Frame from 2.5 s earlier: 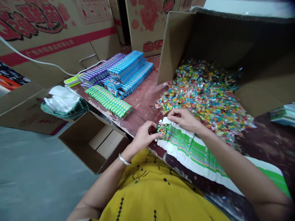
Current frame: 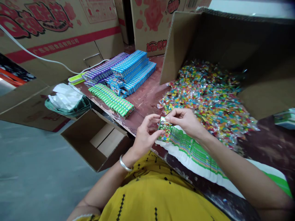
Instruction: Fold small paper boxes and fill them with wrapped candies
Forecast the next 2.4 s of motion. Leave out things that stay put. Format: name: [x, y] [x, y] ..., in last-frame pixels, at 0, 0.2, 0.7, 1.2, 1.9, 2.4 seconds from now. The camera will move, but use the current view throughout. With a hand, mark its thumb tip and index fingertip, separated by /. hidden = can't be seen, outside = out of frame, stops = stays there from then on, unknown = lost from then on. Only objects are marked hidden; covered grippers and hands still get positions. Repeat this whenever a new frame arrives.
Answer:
small green printed paper box: [164, 131] [163, 131] [149, 122] [147, 117] [157, 118] [160, 121]
left hand: [165, 131]/[159, 117] [164, 129]/[161, 117] [146, 118]/[139, 116] [150, 122]/[148, 117] [158, 123]/[156, 115] [163, 127]/[157, 118]
right hand: [165, 119]/[168, 121] [164, 121]/[166, 123] [171, 111]/[168, 110] [169, 108]/[167, 108] [162, 111]/[159, 114] [161, 117]/[160, 117]

